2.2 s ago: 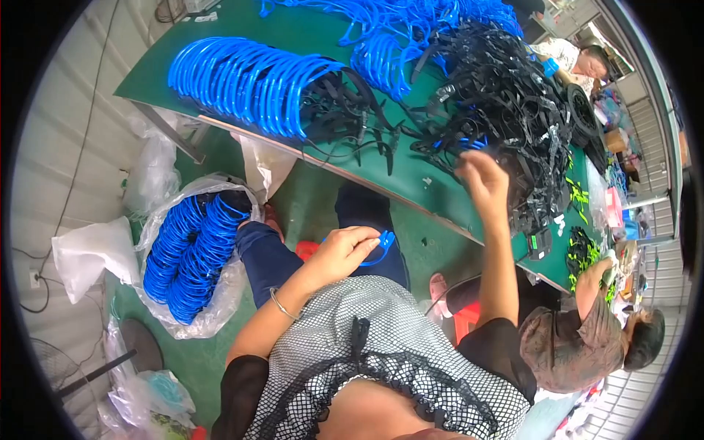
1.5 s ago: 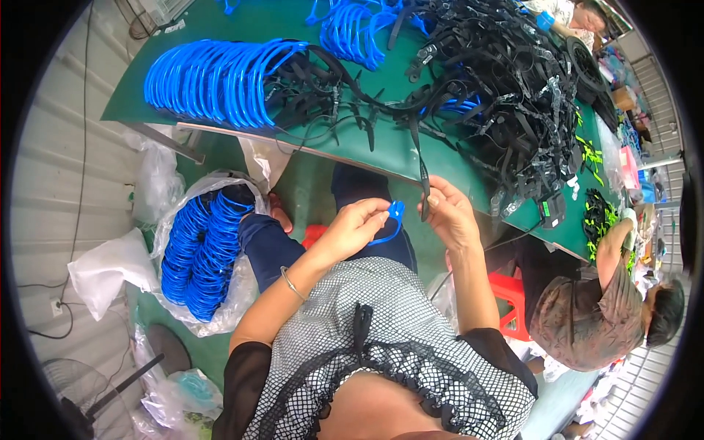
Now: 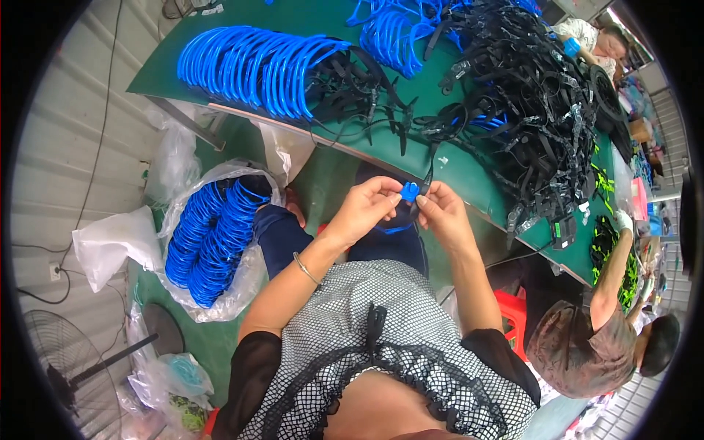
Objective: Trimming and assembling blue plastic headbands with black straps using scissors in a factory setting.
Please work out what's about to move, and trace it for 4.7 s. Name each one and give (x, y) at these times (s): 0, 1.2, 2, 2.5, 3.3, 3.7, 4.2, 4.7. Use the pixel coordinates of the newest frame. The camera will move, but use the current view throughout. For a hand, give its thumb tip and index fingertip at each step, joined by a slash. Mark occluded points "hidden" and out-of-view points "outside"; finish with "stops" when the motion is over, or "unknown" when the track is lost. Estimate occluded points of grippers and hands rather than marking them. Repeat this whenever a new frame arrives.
blue plastic goggle frame: (400, 214) (392, 211) (395, 232) (364, 243) (314, 285) (265, 293) (245, 241) (265, 212)
black rubber strap: (431, 159) (428, 168) (427, 174) (414, 177) (401, 169) (356, 174) (323, 187) (325, 208)
left hand: (397, 199)/(400, 189) (412, 217)/(411, 213) (406, 233)/(390, 238) (366, 228)/(368, 231) (276, 239)/(304, 240) (187, 241)/(232, 231) (184, 184)/(201, 187) (207, 180)/(218, 177)
right hand: (420, 198)/(422, 197) (415, 200)/(421, 194) (404, 198)/(403, 212) (434, 169)/(432, 155) (425, 168)/(431, 154) (419, 167)/(421, 151) (417, 208)/(403, 190) (433, 235)/(416, 230)

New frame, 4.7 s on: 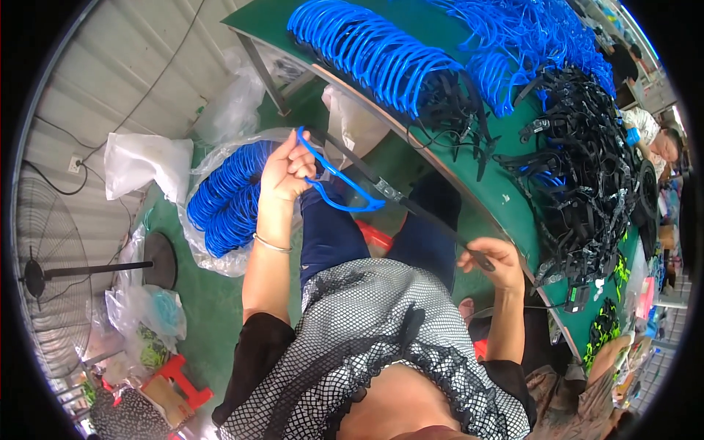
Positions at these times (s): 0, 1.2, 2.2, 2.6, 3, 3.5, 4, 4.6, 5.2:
blue plastic goggle frame: (336, 184) (377, 237) (389, 272) (453, 194) (433, 78) (399, 52) (364, 22) hidden hidden
black rubber strap: (401, 200) (405, 223) (421, 256) (500, 253) (470, 157) (416, 115) (393, 66) hidden hidden
left hand: (290, 132)/(304, 133) (391, 219)/(390, 220) (407, 272)/(398, 276) (450, 248)/(459, 225) (432, 131)/(430, 125) (385, 93)/(375, 84) (346, 61)/(340, 52) (366, 54)/(388, 45) (487, 122)/(489, 110)
right hand: (483, 257)/(470, 248) (409, 222)/(413, 225) (434, 255)/(430, 251) (515, 271)/(516, 261) (491, 188)/(495, 179) (442, 141)/(441, 125) (426, 87)/(428, 62) (512, 111)/(513, 108) (518, 141)/(521, 137)

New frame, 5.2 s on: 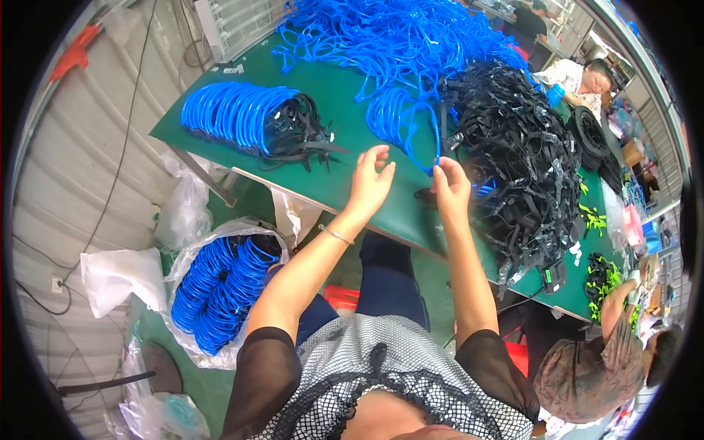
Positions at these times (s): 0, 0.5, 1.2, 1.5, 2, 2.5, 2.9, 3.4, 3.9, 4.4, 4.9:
blue plastic goggle frame: (421, 134) (386, 237) (373, 276) (379, 262) (378, 271) (378, 278) (375, 285) (341, 281) (259, 281) (274, 285) (326, 283)
black rubber strap: hidden hidden (440, 186) (425, 194) (412, 213) (412, 220) (405, 220) (394, 213) (330, 215) (317, 262) (326, 257)
left hand: (396, 167)/(396, 153) (399, 229)/(398, 219) (379, 255)/(382, 249) (378, 238)/(383, 236) (383, 253)/(385, 249) (388, 268)/(379, 271) (380, 276)/(377, 277) (335, 256)/(343, 256) (209, 226)/(224, 230) (228, 246)/(238, 248) (294, 270)/(286, 258)
right hand: (435, 169)/(436, 163) (435, 164)/(431, 160) (437, 152)/(446, 146) (406, 212)/(412, 195) (389, 241)/(393, 246) (385, 245)/(385, 252) (376, 246)/(376, 256) (405, 213)/(408, 198) (410, 225)/(403, 211) (403, 252)/(394, 258) (354, 267)/(346, 264)

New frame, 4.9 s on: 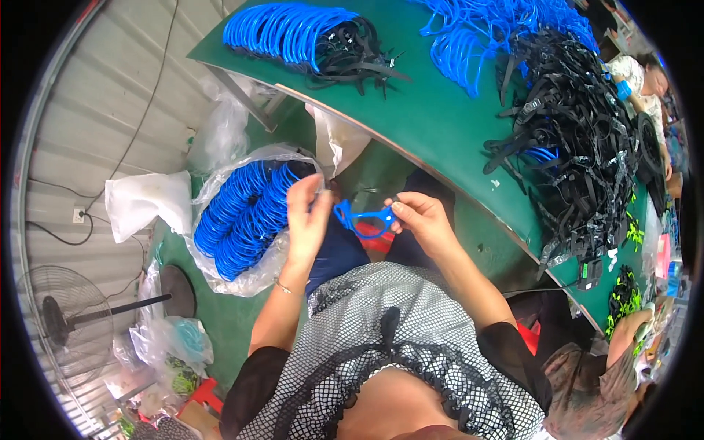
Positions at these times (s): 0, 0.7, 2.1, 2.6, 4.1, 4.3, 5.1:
blue plastic goggle frame: (363, 218) (381, 224) (302, 210) (320, 125) (327, 35) (334, 28) hidden
black rubber strap: (368, 189) (388, 193) (377, 198) (443, 123) (385, 68) (386, 68) hidden
blue plastic goggle frame: hidden hidden hidden hidden (481, 65) (481, 65) (419, 124)
left hand: (330, 198)/(323, 183) (393, 222)/(396, 215) (296, 182)/(306, 176) (349, 71)/(350, 68) (357, 16)/(357, 4) (349, 37)/(351, 26) (417, 183)/(432, 165)
right hand: (398, 205)/(389, 201) (393, 204)/(394, 199) (411, 195)/(408, 173) (464, 144)/(468, 120) (423, 90)/(438, 68) (476, 83)/(497, 72) (446, 171)/(445, 159)

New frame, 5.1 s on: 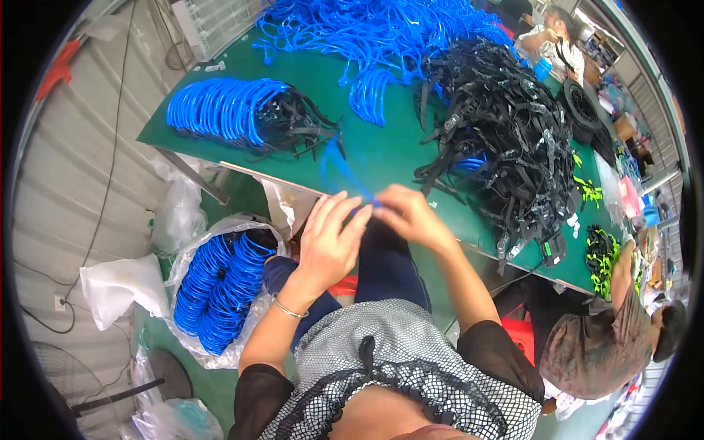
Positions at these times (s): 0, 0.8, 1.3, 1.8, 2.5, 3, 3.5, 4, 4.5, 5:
blue plastic goggle frame: (347, 176) (375, 284) (367, 268) (363, 266) (363, 287) (355, 278) (356, 268) (356, 245) (339, 254) (365, 269)
black rubber strap: (431, 176) (430, 181) (411, 194) (406, 207) (403, 218) (399, 216) (403, 217) (412, 211) (405, 222) (411, 221)
left hand: (356, 229)/(364, 210) (373, 281)/(373, 276) (361, 264)/(362, 256) (357, 258)/(359, 250) (368, 269)/(364, 272) (349, 258)/(356, 256) (350, 248)/(353, 241) (314, 261)/(323, 246) (330, 249)/(337, 243) (377, 265)/(372, 269)
right hand: (381, 210)/(378, 199) (429, 188)/(439, 186) (391, 226)/(387, 215) (379, 246)/(380, 251) (372, 255)/(371, 253) (382, 235)/(381, 238) (370, 241)/(373, 239) (399, 218)/(398, 219) (378, 239)/(381, 232) (373, 253)/(377, 247)

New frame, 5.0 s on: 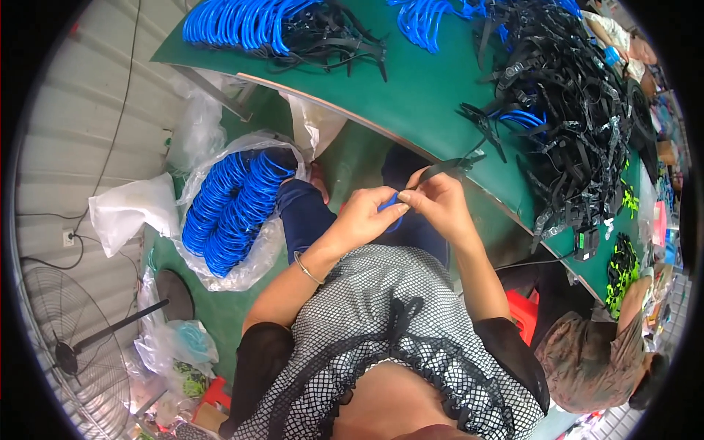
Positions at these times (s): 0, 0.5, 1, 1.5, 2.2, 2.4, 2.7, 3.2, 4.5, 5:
blue plastic goggle frame: (391, 209) (394, 222) (331, 220) (248, 217) (324, 196) (328, 199) (354, 211) (355, 207) (323, 118) (298, 18)
black rubber strap: (456, 165) (457, 174) (419, 171) (324, 181) (345, 159) (365, 169) (376, 177) (366, 180) (402, 139) (350, 60)
left hand: (405, 207)/(397, 210) (402, 208)/(398, 217) (335, 184)/(342, 195) (193, 145)/(209, 161) (271, 166)/(283, 170) (290, 181)/(293, 173) (355, 202)/(359, 188) (364, 210)/(360, 205) (326, 135)/(323, 114) (304, 61)/(297, 56)
right hand: (403, 192)/(409, 186) (404, 180)/(407, 195) (426, 179)/(429, 166) (409, 225)/(397, 217) (390, 184)/(384, 183) (382, 178)/(384, 179) (366, 186)/(374, 187) (371, 179)/(378, 182) (441, 157)/(441, 144) (387, 77)/(380, 65)

